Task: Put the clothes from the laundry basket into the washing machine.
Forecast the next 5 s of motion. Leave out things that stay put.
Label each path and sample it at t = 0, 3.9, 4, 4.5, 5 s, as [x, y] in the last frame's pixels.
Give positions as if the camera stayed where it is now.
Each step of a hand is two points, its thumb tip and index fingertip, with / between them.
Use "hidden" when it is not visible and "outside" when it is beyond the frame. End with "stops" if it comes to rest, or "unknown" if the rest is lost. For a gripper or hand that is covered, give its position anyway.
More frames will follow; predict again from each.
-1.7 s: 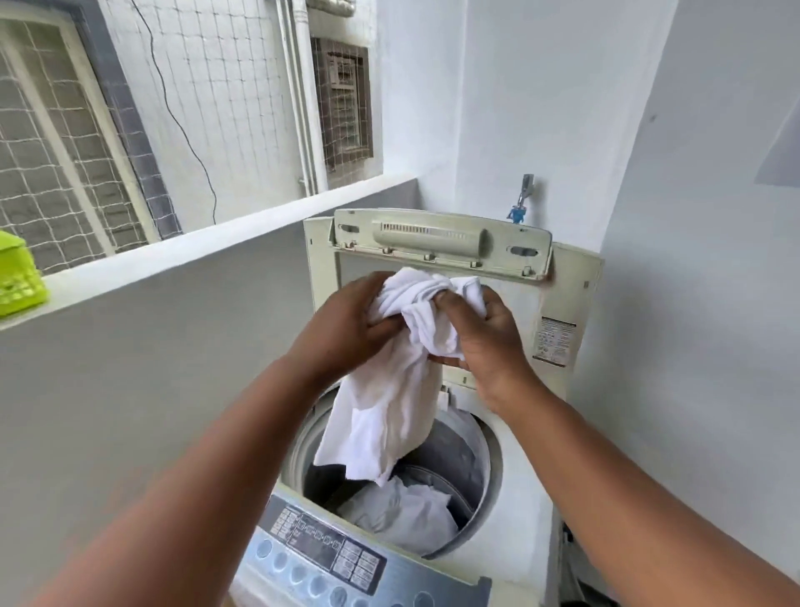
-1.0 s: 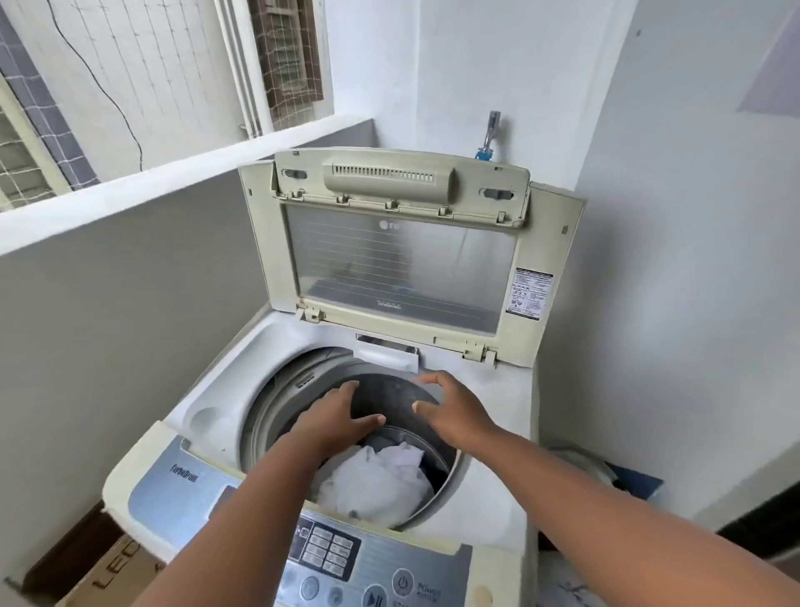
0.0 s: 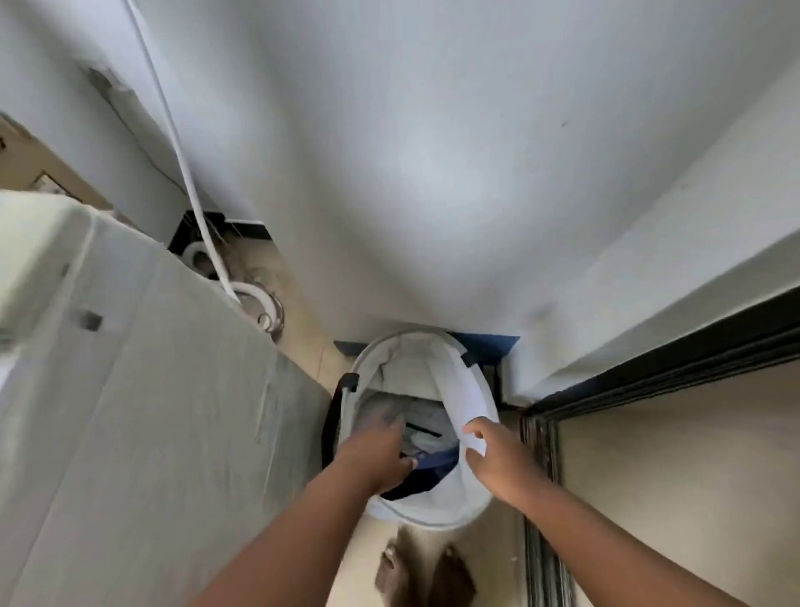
bundle of grey and blue clothes: [419, 444] hidden hidden outside outside

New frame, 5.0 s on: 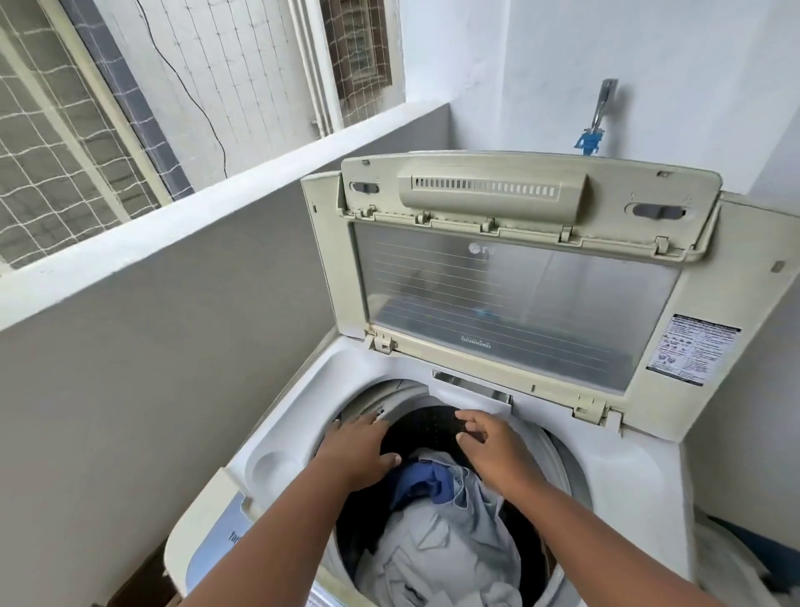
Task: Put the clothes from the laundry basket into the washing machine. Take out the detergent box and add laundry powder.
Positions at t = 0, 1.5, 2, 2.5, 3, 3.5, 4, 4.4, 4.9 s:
white detergent drawer: [471, 393] [471, 393] [463, 391] [465, 399] [458, 402] [454, 406] hidden hidden hidden
left hand: [399, 454]/[389, 420] [348, 403]/[361, 360] [435, 380]/[434, 393] [438, 385]/[440, 397] [431, 391]/[433, 412] [325, 363]/[313, 348] outside outside outside
right hand: [460, 432]/[454, 412] [453, 420]/[467, 430] [488, 393]/[489, 408] [486, 410]/[481, 424] [484, 417]/[480, 434] [392, 375]/[409, 387] outside outside outside

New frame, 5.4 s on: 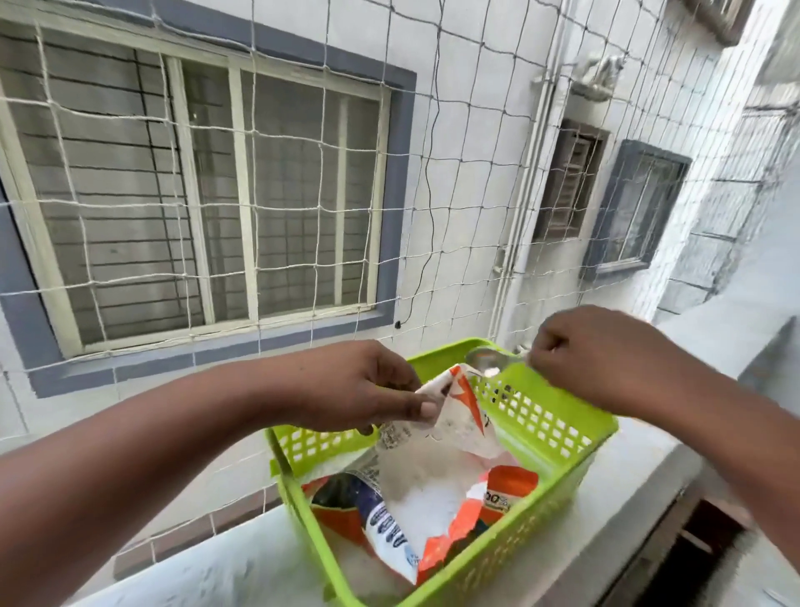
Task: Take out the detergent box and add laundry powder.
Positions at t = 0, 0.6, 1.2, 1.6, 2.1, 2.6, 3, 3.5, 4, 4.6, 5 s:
metal spoon: [502, 359] [445, 454] [468, 476] [465, 476] [469, 457] [477, 450] [491, 449] [559, 440] outside outside outside
orange and white laundry powder bag: [422, 488] [415, 482] [412, 487] [411, 485] [414, 483] [416, 481] [414, 481] [432, 473] stops
left hand: [445, 409]/[417, 421] [446, 392]/[415, 412] [447, 400]/[409, 417] [449, 405]/[413, 412] [444, 392]/[410, 410] [444, 393]/[404, 413] [446, 389]/[408, 418] [464, 356]/[449, 393] [653, 340]/[765, 384] outside outside
right hand: [530, 351]/[548, 367] [475, 431]/[445, 435] [475, 461]/[474, 456] [488, 461]/[473, 463] [504, 447]/[489, 449] [515, 436]/[510, 452] [533, 440]/[524, 448] [606, 431]/[607, 450] outside unknown

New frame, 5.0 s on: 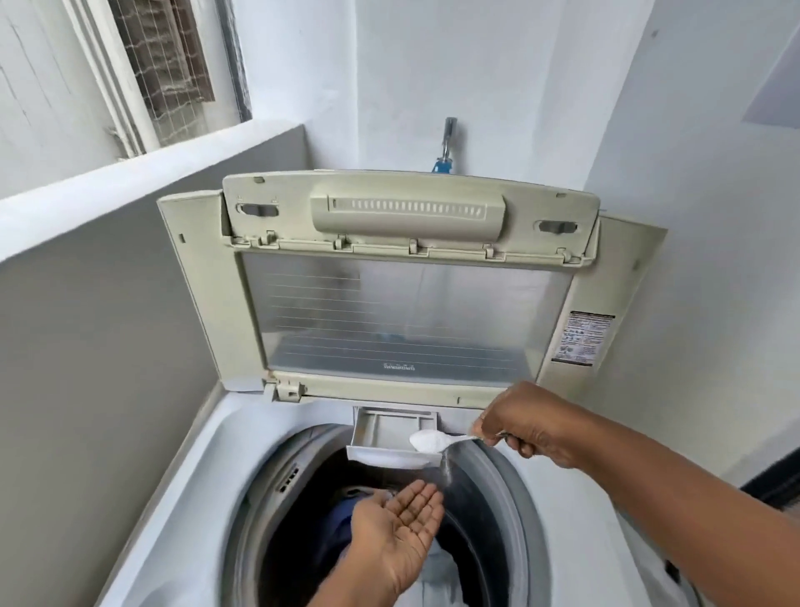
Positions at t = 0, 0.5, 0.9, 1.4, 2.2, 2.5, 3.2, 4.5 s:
metal spoon: [455, 439] [409, 428] [409, 424] [407, 422] [421, 428] [301, 399] hidden hidden
left hand: [389, 495]/[432, 494] [376, 478]/[412, 483] [376, 482]/[413, 486] [372, 482]/[409, 484] [326, 468]/[361, 481] [160, 469]/[210, 476] unknown
right hand: [494, 441]/[480, 444] [428, 429]/[430, 435] [432, 420]/[421, 424] [441, 440]/[422, 420] [443, 452]/[436, 444] [339, 429]/[323, 418] unknown

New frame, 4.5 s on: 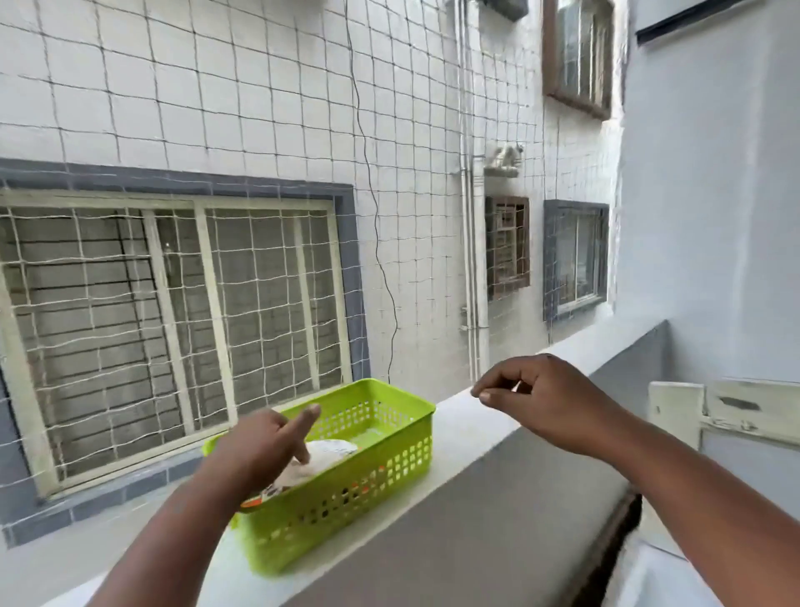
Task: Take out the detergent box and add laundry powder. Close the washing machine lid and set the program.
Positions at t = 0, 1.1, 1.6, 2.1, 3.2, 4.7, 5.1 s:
folding washing machine lid: [738, 451] [738, 451] [738, 451] [738, 451] [738, 451] outside outside
left hand: [319, 404]/[308, 463] outside outside outside [783, 588]/outside outside outside
right hand: [478, 396]/[471, 401] outside outside outside outside outside outside

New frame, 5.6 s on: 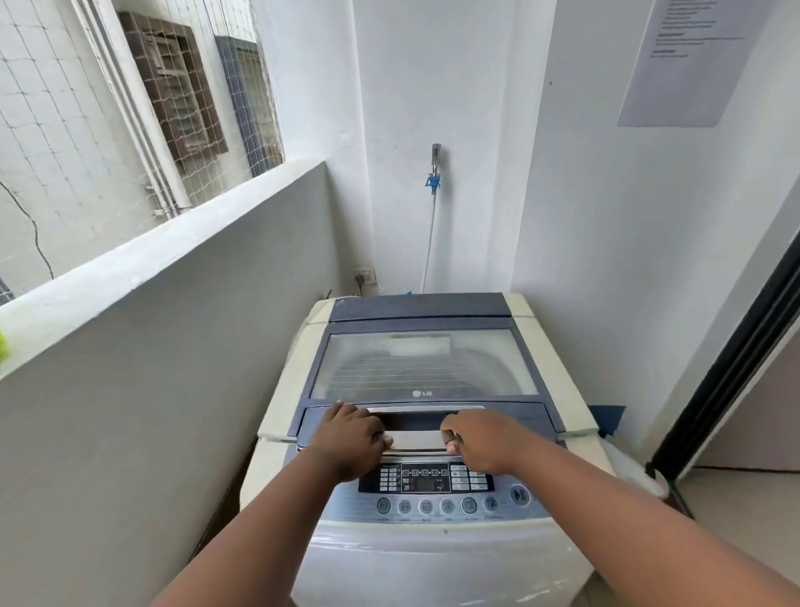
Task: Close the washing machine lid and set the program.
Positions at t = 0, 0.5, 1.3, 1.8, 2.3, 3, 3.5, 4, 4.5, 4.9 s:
left hand: [389, 433]/[383, 429] [387, 439]/[381, 445] [386, 440]/[387, 435] [387, 438]/[383, 424] stops
right hand: [458, 444]/[456, 448] [454, 442]/[442, 445] [528, 518]/[512, 494] [524, 515]/[523, 474] [526, 530]/[522, 479] [527, 573]/[526, 506] [539, 562]/[513, 504] [544, 566]/[515, 509] [551, 566]/[520, 511] [546, 572]/[515, 520]

